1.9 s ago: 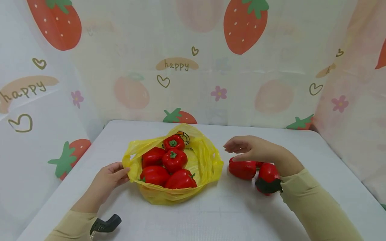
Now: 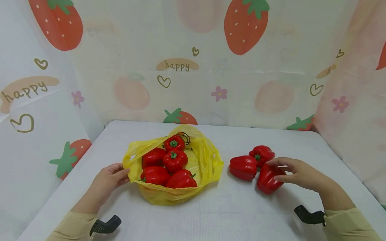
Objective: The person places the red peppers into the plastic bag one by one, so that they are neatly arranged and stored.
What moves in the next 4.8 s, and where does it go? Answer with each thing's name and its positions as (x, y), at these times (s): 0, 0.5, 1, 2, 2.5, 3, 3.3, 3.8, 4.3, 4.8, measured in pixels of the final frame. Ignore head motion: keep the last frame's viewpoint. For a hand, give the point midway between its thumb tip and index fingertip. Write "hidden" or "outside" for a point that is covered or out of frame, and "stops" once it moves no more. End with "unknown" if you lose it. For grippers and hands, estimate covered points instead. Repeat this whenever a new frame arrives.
red bell pepper: (271, 179) (271, 178) (271, 179) (273, 182) (271, 181) (273, 180) (273, 177) (275, 173) (273, 166) (262, 158)
right hand: (262, 168) (263, 167) (263, 169) (267, 175) (266, 174) (268, 173) (269, 171) (270, 168) (268, 162) (258, 154)

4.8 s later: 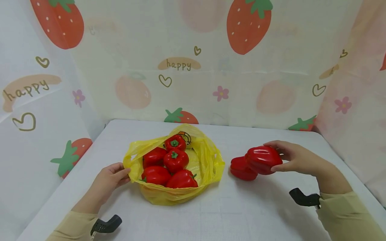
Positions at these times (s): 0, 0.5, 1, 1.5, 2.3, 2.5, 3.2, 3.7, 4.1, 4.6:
red bell pepper: (264, 160) (246, 153) (230, 149) (214, 149) (202, 151) (201, 152) (199, 153) (195, 153) stops
right hand: (259, 155) (243, 149) (228, 146) (213, 146) (202, 147) (201, 147) (198, 149) stops

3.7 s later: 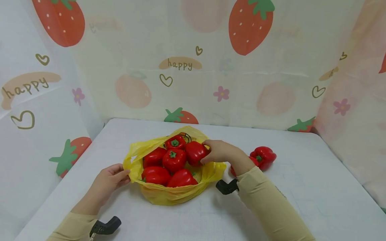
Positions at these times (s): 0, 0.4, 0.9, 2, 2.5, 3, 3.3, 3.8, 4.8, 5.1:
right hand: (199, 152) (198, 150) (197, 151) (195, 152) (196, 150) (195, 148) (198, 145) (204, 143) (232, 144) (238, 148)

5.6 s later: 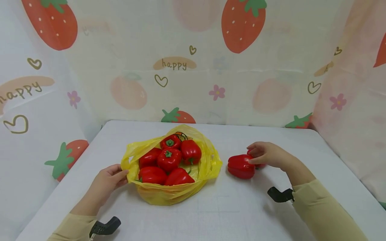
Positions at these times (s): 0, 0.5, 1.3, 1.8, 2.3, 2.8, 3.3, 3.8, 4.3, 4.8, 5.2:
red bell pepper: (241, 166) (240, 168) (241, 169) (241, 169) (243, 164) (242, 155) (231, 143) (215, 135) (196, 133) (182, 135) (178, 137)
right hand: (241, 153) (244, 160) (240, 164) (239, 165) (241, 161) (241, 153) (230, 143) (215, 135) (196, 134) (183, 135) (181, 135)

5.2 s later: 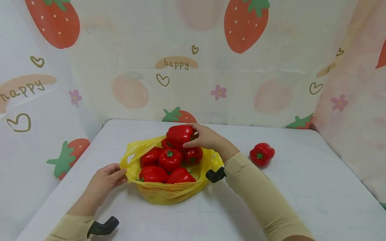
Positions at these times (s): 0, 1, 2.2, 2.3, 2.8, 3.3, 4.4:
right hand: (182, 135) (189, 132) (225, 133) (228, 134) (244, 138) (250, 143) (256, 154)

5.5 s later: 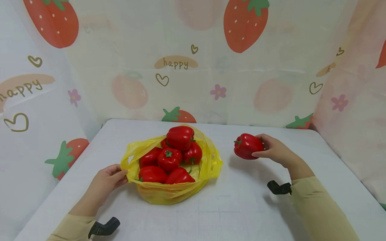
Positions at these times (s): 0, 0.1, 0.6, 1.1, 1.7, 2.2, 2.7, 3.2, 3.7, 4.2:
red bell pepper: (249, 146) (246, 145) (235, 141) (217, 137) (195, 142) (183, 149) (176, 156) (173, 161) (168, 167) (168, 170)
right hand: (245, 145) (243, 144) (232, 141) (216, 137) (196, 140) (184, 146) (178, 152) (174, 156) stops

